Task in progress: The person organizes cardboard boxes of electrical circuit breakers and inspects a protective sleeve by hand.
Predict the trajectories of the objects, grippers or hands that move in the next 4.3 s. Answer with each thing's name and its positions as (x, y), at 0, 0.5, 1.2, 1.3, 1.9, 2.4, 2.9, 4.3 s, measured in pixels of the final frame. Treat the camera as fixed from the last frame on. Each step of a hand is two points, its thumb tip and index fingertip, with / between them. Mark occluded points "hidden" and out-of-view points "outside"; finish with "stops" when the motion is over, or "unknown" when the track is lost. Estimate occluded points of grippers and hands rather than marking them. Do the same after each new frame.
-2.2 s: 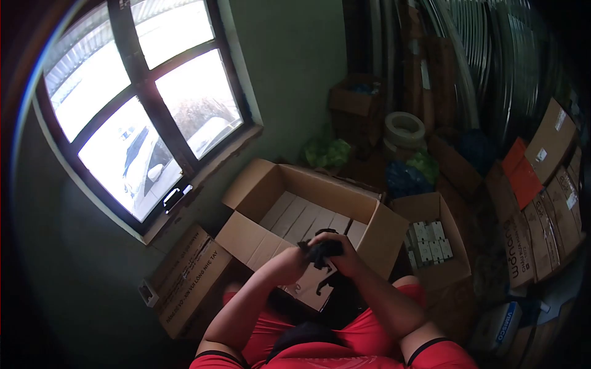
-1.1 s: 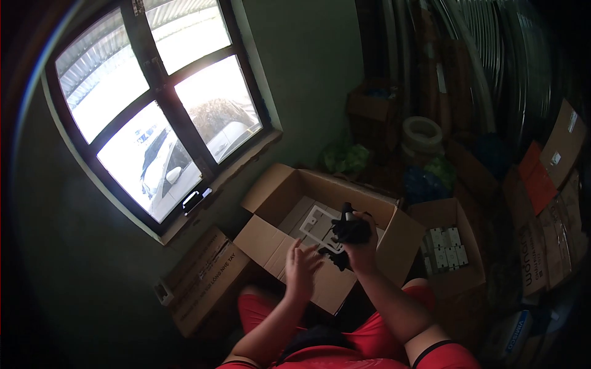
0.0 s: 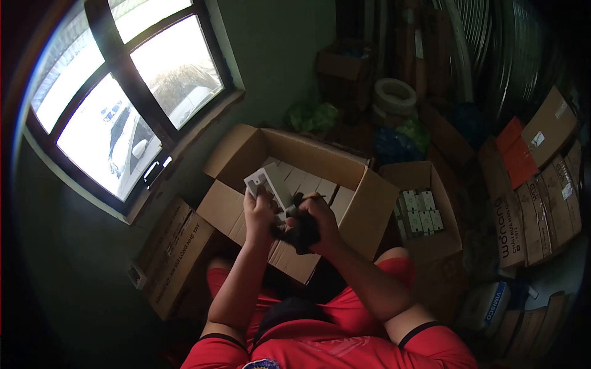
black cloth sleeve with grey stripe: (300, 231) (301, 228) (316, 225) (313, 228) (310, 244) (309, 235) (295, 241) (294, 248)
white plastic switch frame: (270, 189) (277, 192) (276, 218) (243, 204) (301, 206) (252, 203) (259, 218) (143, 262)
left hand: (264, 185)/(268, 177) (267, 186)/(269, 169) (262, 210)/(262, 185) (228, 191)/(229, 176) (301, 223)/(290, 202) (221, 200)/(232, 189) (273, 246)/(225, 202) (149, 276)/(151, 262)
right hand: (290, 219)/(302, 213) (292, 215)/(301, 208) (298, 216)/(305, 219) (298, 214)/(304, 219) (308, 227)/(318, 179) (329, 202)/(300, 187) (277, 228)/(278, 225) (280, 229)/(280, 227)

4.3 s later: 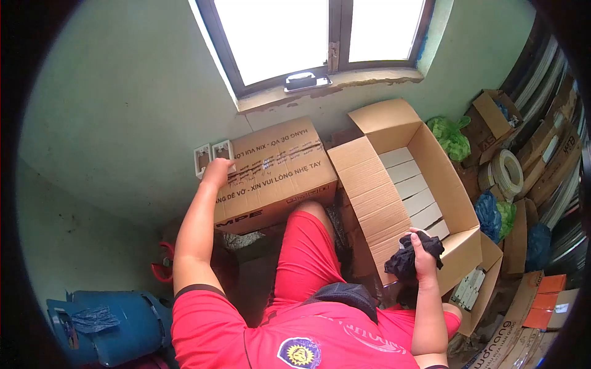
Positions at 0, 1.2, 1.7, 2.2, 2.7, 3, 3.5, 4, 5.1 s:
black cloth sleeve with grey stripe: (411, 256) (415, 253) (420, 252) (470, 240) (457, 250) (464, 258) (456, 250) (475, 266) (478, 270)
left hand: (223, 173)/(235, 162) (222, 171)/(208, 147) (222, 178)/(191, 170) (275, 187)/(244, 165) (437, 270)/(457, 222) (440, 254)/(443, 250) (435, 219)/(440, 203) (443, 244)/(446, 237) (456, 191)/(460, 179)
right hand: (414, 234)/(411, 230) (426, 228)/(421, 224) (434, 227)/(428, 224) (499, 234)/(491, 222) (482, 248)/(475, 217) (488, 252)/(484, 230) (485, 256)/(482, 245) (500, 276)/(502, 261) (540, 285)/(546, 277)

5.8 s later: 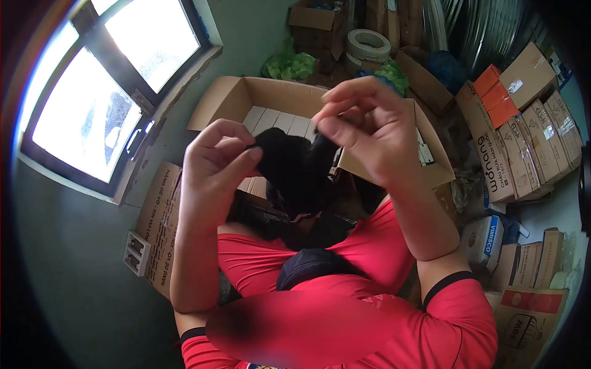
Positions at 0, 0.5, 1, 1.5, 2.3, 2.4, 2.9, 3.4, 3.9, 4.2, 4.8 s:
black cloth sleeve with grey stripe: (295, 171) (294, 180) (287, 180) (285, 175) (302, 163) (299, 166) (314, 186) (308, 174) (357, 156) (397, 132) (414, 131)
left hand: (255, 152)/(250, 135) (301, 187)/(296, 143) (280, 171)/(274, 152) (279, 170)/(269, 150) (249, 145)/(246, 124) (266, 144)/(265, 129) (295, 160)/(292, 139) (275, 150)/(268, 135) (290, 137)/(312, 118) (354, 75)/(372, 62) (393, 80)/(410, 68)
right hand: (326, 123)/(327, 95) (298, 174)/(274, 107) (308, 175)/(297, 145) (303, 171)/(307, 158) (374, 159)/(366, 140) (325, 177)/(320, 161) (306, 162)/(307, 147) (329, 180)/(339, 151) (399, 133)/(405, 124) (441, 155)/(441, 135) (449, 154)/(452, 132)

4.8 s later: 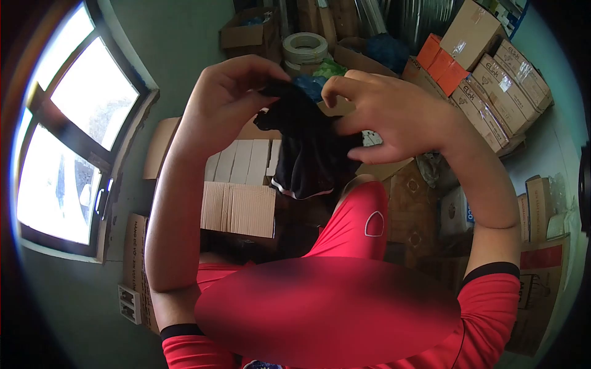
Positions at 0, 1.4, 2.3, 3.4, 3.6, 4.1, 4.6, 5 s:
black cloth sleeve with grey stripe: (307, 143) (373, 238) (367, 200) (364, 225) (363, 223) (362, 214) (351, 219) (350, 222)
left hand: (269, 99)/(283, 79) (337, 299)/(359, 293) (337, 199)/(339, 191) (332, 237)/(334, 231) (335, 227)/(334, 223) (334, 217)/(329, 214) (334, 257)/(326, 258) (325, 265)/(318, 266)
right hand: (360, 152)/(357, 127) (411, 310)/(413, 304) (394, 208)/(398, 211) (392, 252)/(393, 247) (390, 239)/(391, 235) (390, 220)/(397, 217) (380, 255)/(384, 256) (380, 262)/(385, 261)

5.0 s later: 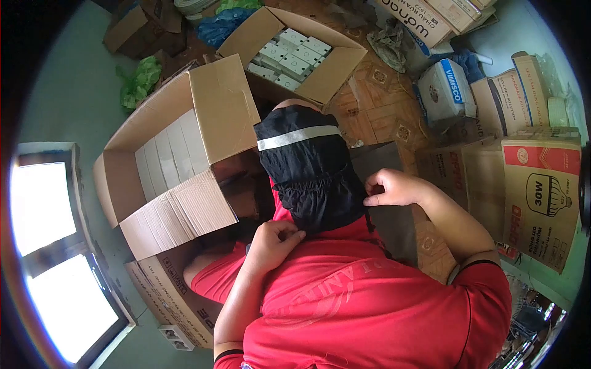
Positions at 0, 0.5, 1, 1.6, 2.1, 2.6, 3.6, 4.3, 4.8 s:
black cloth sleeve with grey stripe: (309, 169) (313, 170) (319, 174) (325, 212) (320, 207) (263, 209) (148, 108) (190, 40) (183, 37)
white plastic switch frame: hidden hidden hidden hidden hidden hidden hidden (210, 141) (197, 132)
left hand: (301, 234)/(294, 236) (260, 132)/(247, 118) (263, 160)/(257, 155) (304, 232)/(309, 202) (287, 208)/(280, 194) (247, 243)/(234, 235) (170, 153)/(151, 111) (207, 150)/(203, 145) (195, 141)/(188, 131)
right hand: (366, 206)/(372, 199) (330, 126)/(317, 106) (359, 136)/(359, 123) (348, 211)/(342, 191) (345, 192)/(348, 180) (311, 170)/(293, 158) (172, 94)/(146, 105) (164, 54)/(162, 40) (160, 50)/(156, 33)

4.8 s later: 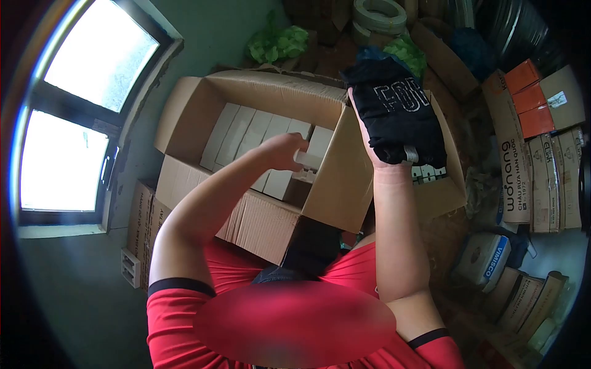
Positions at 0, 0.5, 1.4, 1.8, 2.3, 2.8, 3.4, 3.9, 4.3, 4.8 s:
black cloth sleeve with grey stripe: (399, 111) (346, 128) (261, 178) (286, 191) (244, 183) (246, 171) (257, 198) (332, 173) (297, 172) (312, 184)
white plastic switch frame: (307, 161) (269, 174) (245, 185) (266, 210) (230, 188) (227, 182) (231, 186) (281, 174) (258, 175) (275, 210)
left hand: (300, 168)/(299, 152) (258, 143)/(246, 99) (204, 134)/(226, 113) (240, 150)/(269, 152) (183, 142)/(220, 122) (184, 132)/(217, 128) (178, 133)/(210, 131) (229, 156)/(244, 156) (214, 134)/(238, 131) (230, 170)/(253, 165)
right hand: (371, 95)/(377, 67) (386, 109)/(324, 78) (263, 196)/(273, 121) (289, 176)/(295, 162) (256, 210)/(253, 133) (261, 200)/(266, 131) (268, 227)/(262, 134) (343, 151)/(337, 144) (322, 176)/(301, 134) (318, 160)/(310, 159)

